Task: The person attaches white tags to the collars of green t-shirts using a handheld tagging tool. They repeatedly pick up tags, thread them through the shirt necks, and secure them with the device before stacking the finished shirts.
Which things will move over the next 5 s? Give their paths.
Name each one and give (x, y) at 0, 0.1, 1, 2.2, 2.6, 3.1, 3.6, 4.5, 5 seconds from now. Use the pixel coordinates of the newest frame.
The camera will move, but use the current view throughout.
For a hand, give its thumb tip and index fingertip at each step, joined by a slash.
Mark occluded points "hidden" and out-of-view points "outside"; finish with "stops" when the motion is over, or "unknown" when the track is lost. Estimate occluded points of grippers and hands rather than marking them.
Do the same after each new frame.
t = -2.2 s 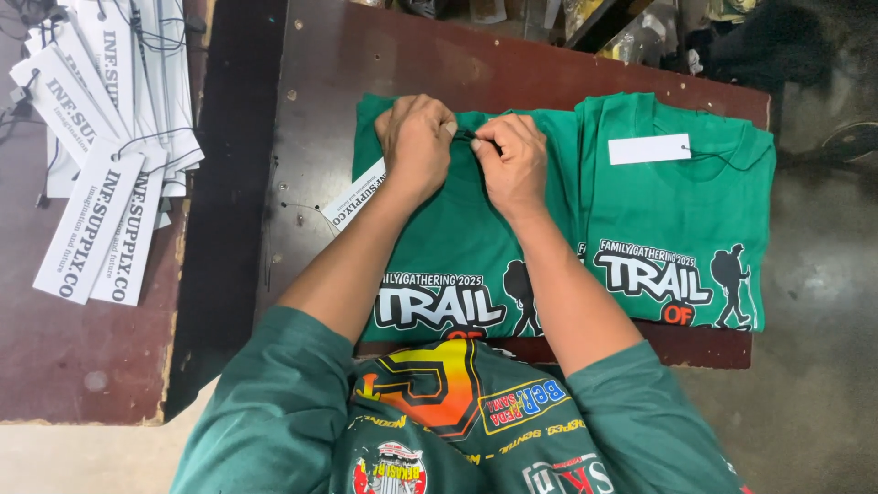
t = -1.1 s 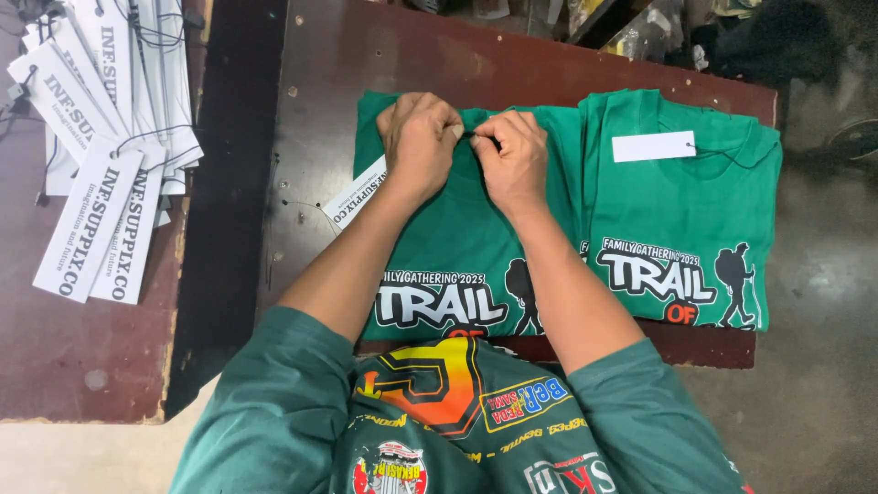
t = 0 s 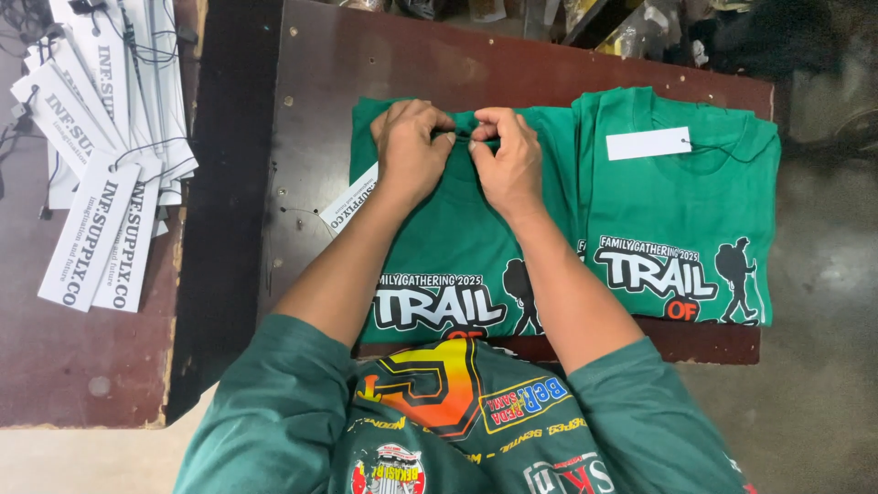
green printed t-shirt: (460, 228) (459, 228) (459, 229) (458, 230) (455, 230) (454, 237) (457, 230) (465, 225) (439, 231)
white hang tag with black string: (358, 195) (358, 194) (360, 191) (364, 193) (360, 196) (356, 201) (366, 170) stops
left hand: (450, 137)/(448, 129) (448, 135)/(447, 131) (454, 131)/(447, 132) (459, 137)/(454, 131) (423, 90)/(433, 75) (445, 128)/(451, 105) (463, 114)/(464, 101) (487, 207)/(475, 141) (459, 219)/(448, 172)
right hand: (475, 146)/(478, 121) (475, 146)/(480, 117) (475, 144)/(483, 119) (474, 136)/(478, 140) (479, 134)/(482, 137) (484, 131)/(488, 134) (524, 145)/(526, 148) (541, 143)/(539, 149) (541, 146)/(541, 150)

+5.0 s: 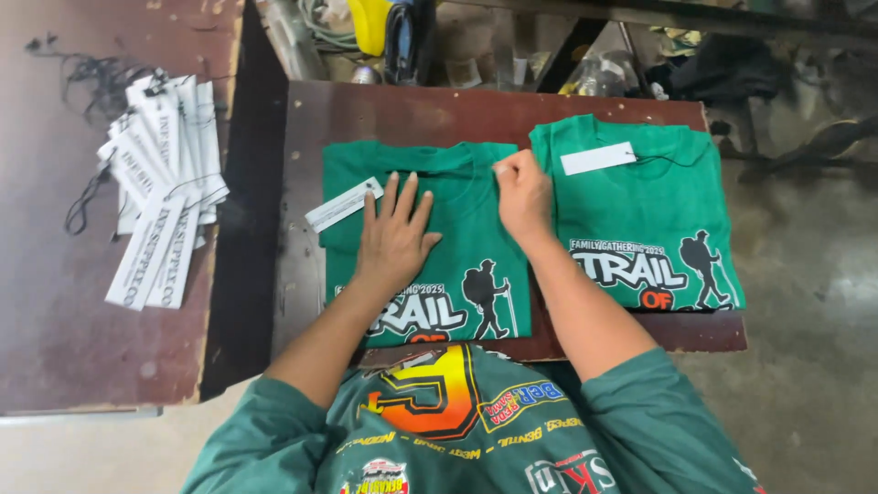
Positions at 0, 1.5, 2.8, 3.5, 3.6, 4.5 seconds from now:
left hand: (441, 234)/(428, 196) (422, 147)/(409, 145) (483, 270)/(471, 216) (455, 341)/(468, 280) (460, 343)/(466, 280) (503, 346)/(515, 282)
right hand: (503, 168)/(504, 171) (500, 177)/(500, 186) (516, 171)/(513, 177) (523, 183)/(519, 178) (521, 186)/(517, 181) (526, 180)/(523, 180)

